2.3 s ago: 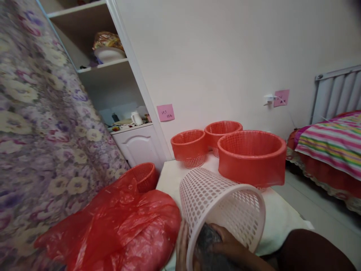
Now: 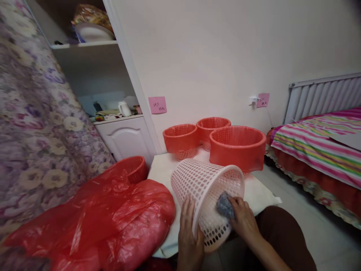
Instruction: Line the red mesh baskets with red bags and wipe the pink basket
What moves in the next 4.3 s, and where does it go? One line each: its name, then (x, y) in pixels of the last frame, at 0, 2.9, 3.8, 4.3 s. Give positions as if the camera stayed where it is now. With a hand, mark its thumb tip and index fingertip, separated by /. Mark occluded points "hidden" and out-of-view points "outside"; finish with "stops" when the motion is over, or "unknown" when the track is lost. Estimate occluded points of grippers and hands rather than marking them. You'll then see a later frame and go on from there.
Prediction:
gray-blue cleaning cloth: (225, 205) (198, 224) (206, 234) (229, 212)
right hand: (235, 220)/(226, 199) (193, 236)/(188, 220) (211, 247)/(205, 231) (241, 223)/(228, 204)

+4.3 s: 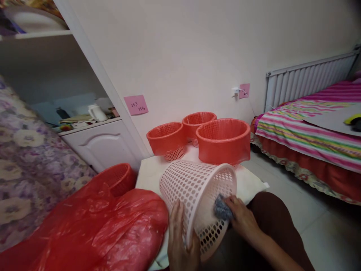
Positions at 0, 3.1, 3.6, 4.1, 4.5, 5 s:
pink mesh basket: (197, 202) (203, 201) (202, 200) (197, 207) (199, 205) (197, 209)
gray-blue cleaning cloth: (223, 209) hidden hidden (206, 200) (206, 249) (221, 204)
left hand: (186, 228)/(179, 207) (196, 238)/(191, 225) (195, 239)/(191, 222) (182, 236)/(180, 213) (194, 243)/(183, 226) (182, 244)/(177, 220)

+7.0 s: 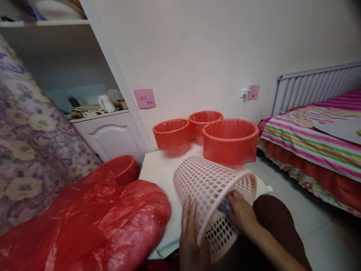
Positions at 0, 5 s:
gray-blue cleaning cloth: (225, 205) (220, 229)
left hand: (197, 238)/(194, 204) (188, 229)/(177, 210)
right hand: (232, 211)/(222, 194) (228, 238)/(216, 220)

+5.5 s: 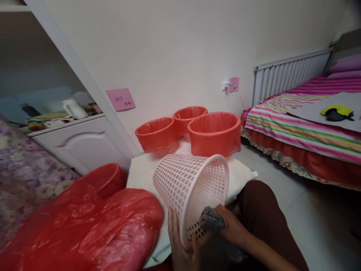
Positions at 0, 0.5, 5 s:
pink mesh basket: (191, 196) (193, 200) (202, 196)
gray-blue cleaning cloth: (213, 221) (223, 198) hidden
left hand: (190, 229)/(172, 213) (184, 230)/(172, 209) (199, 228)/(190, 212)
right hand: (220, 231)/(209, 218) (232, 209)/(220, 193) unknown

